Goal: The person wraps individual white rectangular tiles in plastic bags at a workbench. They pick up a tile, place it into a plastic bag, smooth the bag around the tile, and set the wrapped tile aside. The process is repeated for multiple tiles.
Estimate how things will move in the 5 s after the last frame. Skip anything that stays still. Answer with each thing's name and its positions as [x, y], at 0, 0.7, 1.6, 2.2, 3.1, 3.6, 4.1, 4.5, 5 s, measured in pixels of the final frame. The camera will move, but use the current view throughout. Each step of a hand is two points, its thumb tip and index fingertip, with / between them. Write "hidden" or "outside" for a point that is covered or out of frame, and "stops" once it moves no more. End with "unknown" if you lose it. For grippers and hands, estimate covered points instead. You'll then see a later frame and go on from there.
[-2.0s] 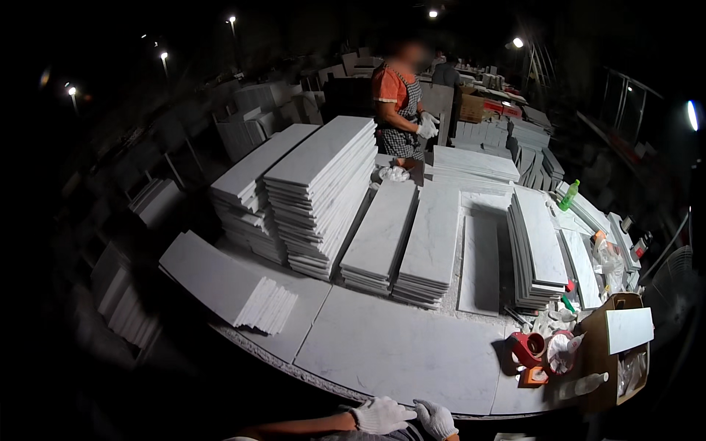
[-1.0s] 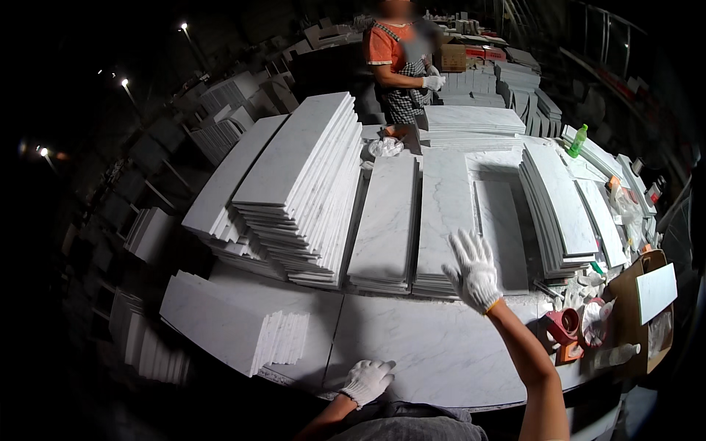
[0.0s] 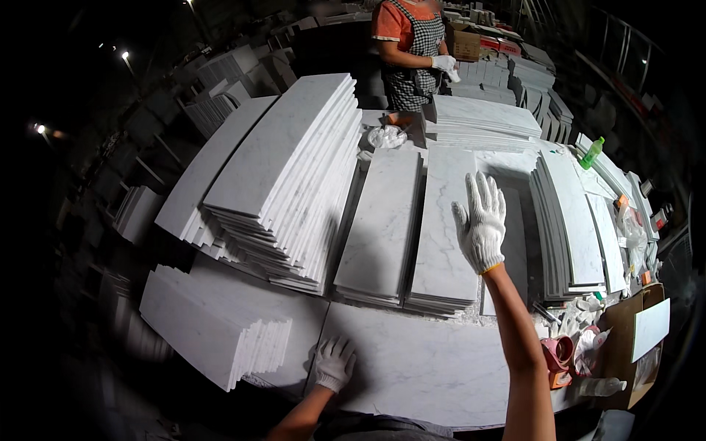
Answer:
right hand: [457, 206]/[472, 179] [436, 292]/[441, 269] [590, 244]/[600, 233] [581, 256]/[590, 248] [579, 253]/[587, 243] [579, 253]/[588, 244] [513, 215]/[516, 203] [347, 288]/[333, 269] [582, 265]/[590, 256]

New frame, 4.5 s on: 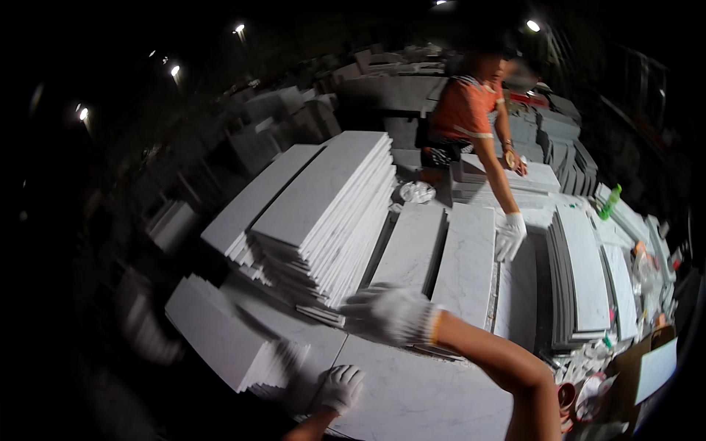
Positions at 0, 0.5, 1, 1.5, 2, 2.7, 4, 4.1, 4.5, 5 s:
left hand: [363, 385]/[365, 373] [366, 384]/[366, 373] [363, 385]/[364, 374] [362, 384]/[363, 373] [380, 396]/[384, 387] unknown
right hand: [365, 314]/[356, 298] [591, 313]/[599, 303] [589, 312]/[597, 303] [488, 388]/[497, 371] outside [462, 439]/[462, 437] [547, 433]/[546, 422] [591, 397]/[598, 381] [596, 402]/[589, 389] [575, 437]/[570, 430]

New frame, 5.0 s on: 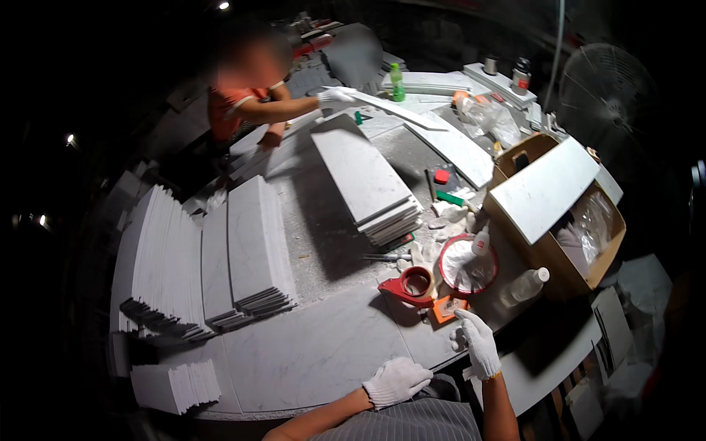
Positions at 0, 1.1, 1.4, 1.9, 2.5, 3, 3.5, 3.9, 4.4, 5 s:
left hand: [427, 380]/[426, 376] [418, 418]/[398, 413] [380, 436]/[366, 428] [330, 438]/[322, 425] outside outside outside outside outside outside
right hand: [465, 322]/[455, 315] [442, 377]/[439, 366] [397, 411]/[397, 399] [367, 419]/[370, 407] [360, 421]/[364, 407] [365, 423]/[369, 408] [366, 425]/[371, 409] [371, 424]/[375, 410] [372, 420]/[377, 405] [367, 418]/[372, 402]

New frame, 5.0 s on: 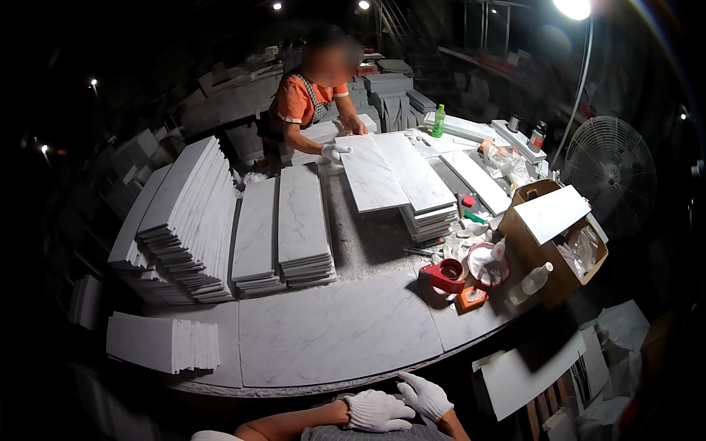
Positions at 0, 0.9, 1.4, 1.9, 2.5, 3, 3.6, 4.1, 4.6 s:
left hand: [407, 424]/[409, 415] [415, 419]/[409, 417] [428, 414]/[427, 410] [442, 422]/[449, 414] [474, 410]/[472, 407] [446, 399]/[436, 401] [309, 389]/[309, 380] [282, 425]/[284, 422] outside
right hand: [401, 387]/[403, 374] [400, 392]/[402, 381] [434, 400]/[431, 401] [475, 422]/[477, 423] [469, 392]/[463, 392] [431, 376]/[427, 376] [331, 383]/[330, 381] [316, 354]/[316, 357] [315, 343]/[314, 346]

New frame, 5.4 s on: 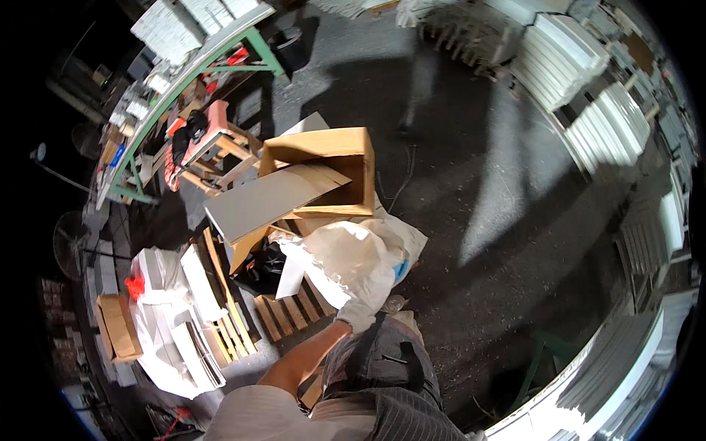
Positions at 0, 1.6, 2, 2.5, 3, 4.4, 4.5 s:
white woven sack with blue print: [357, 260] [345, 248] [346, 253] [351, 267] outside stops
clear plastic bag: hidden hidden hidden hidden [332, 265] outside outside
left hand: [371, 315]/[361, 311] [382, 282]/[388, 272] [345, 265]/[336, 258] [373, 262]/[366, 254] [343, 261]/[341, 254] outside outside
right hand: [480, 421]/[478, 420] [373, 253]/[377, 236] [378, 239]/[382, 236] [369, 244]/[376, 233] [422, 279]/[425, 271] outside outside

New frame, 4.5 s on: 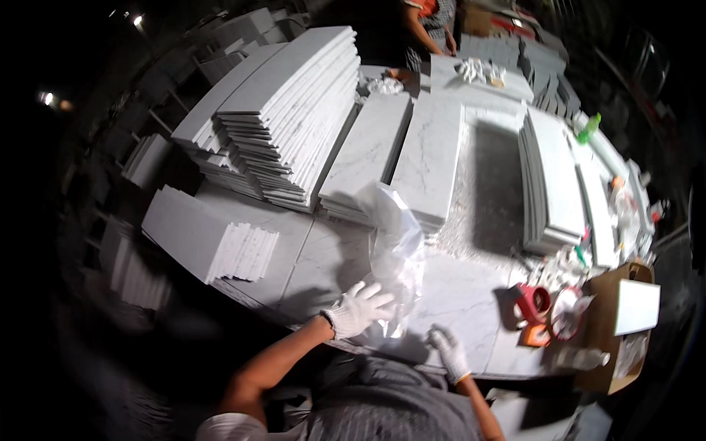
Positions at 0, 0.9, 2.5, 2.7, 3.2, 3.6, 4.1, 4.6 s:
clear plastic bag: [394, 262] [386, 261] [386, 279] [382, 275] [384, 265] [370, 268] [378, 271] [366, 277]
left hand: [372, 319]/[390, 308] [368, 270]/[371, 271] [365, 278]/[363, 281] [368, 285]/[372, 282] [392, 266]/[393, 267] [394, 265]/[394, 270] [382, 265]/[385, 275] [389, 269]/[389, 278]
right hand: [433, 334]/[432, 327] [392, 310]/[399, 298] [409, 294]/[399, 293] [401, 292]/[398, 287] [377, 278]/[375, 275] [367, 276]/[365, 272] [372, 282]/[371, 275] [379, 287]/[378, 279]

